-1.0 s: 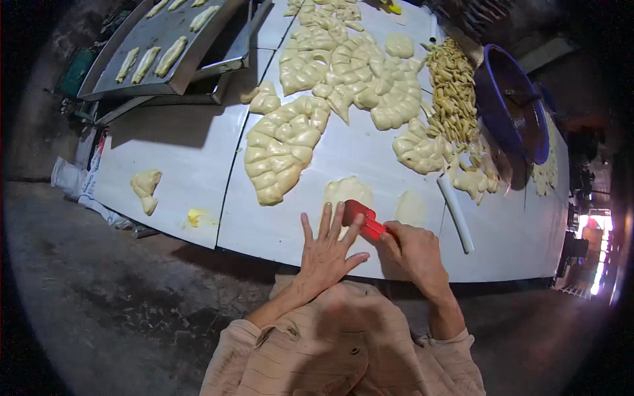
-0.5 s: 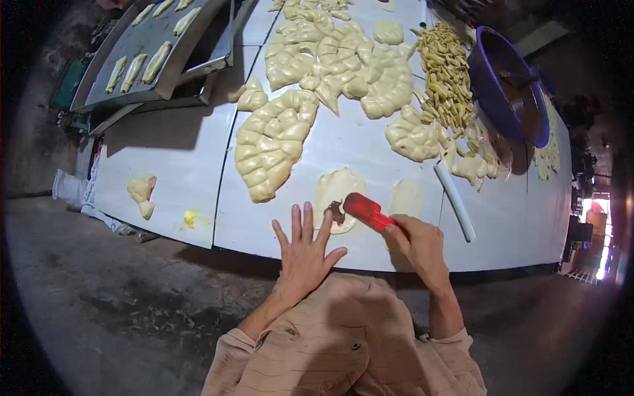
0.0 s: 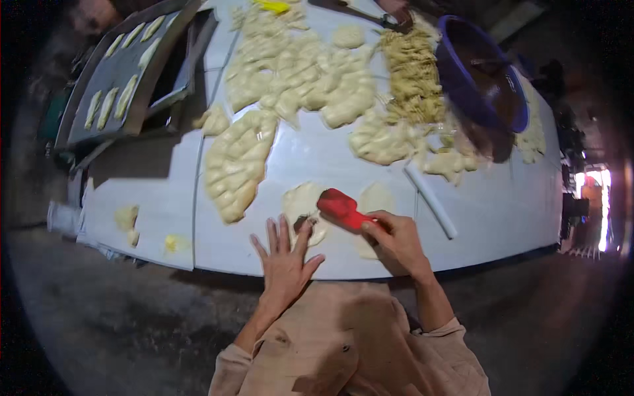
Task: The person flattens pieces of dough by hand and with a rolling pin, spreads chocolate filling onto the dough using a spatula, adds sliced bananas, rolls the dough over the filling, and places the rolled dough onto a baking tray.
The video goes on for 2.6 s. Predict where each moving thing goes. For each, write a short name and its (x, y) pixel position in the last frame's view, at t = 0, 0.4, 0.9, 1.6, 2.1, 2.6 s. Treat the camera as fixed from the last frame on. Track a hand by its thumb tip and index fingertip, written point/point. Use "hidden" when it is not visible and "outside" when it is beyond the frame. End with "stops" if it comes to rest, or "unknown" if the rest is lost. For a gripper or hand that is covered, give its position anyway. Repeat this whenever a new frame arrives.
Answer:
red plastic spatula: (349, 214) (497, 130) (488, 142) (475, 153) stops
banana slices: hidden hidden hidden hidden (407, 85) (405, 159)
left hand: (321, 256)/(304, 222) (310, 256)/(288, 224) (305, 269)/(295, 246) (299, 268)/(281, 246) (296, 267)/(282, 245) (299, 262)/(285, 240)
right hand: (367, 223)/(366, 218) (491, 148)/(495, 140) (485, 162)/(487, 155) (429, 116)/(430, 111) (406, 85)/(408, 85) (412, 167)/(409, 164)

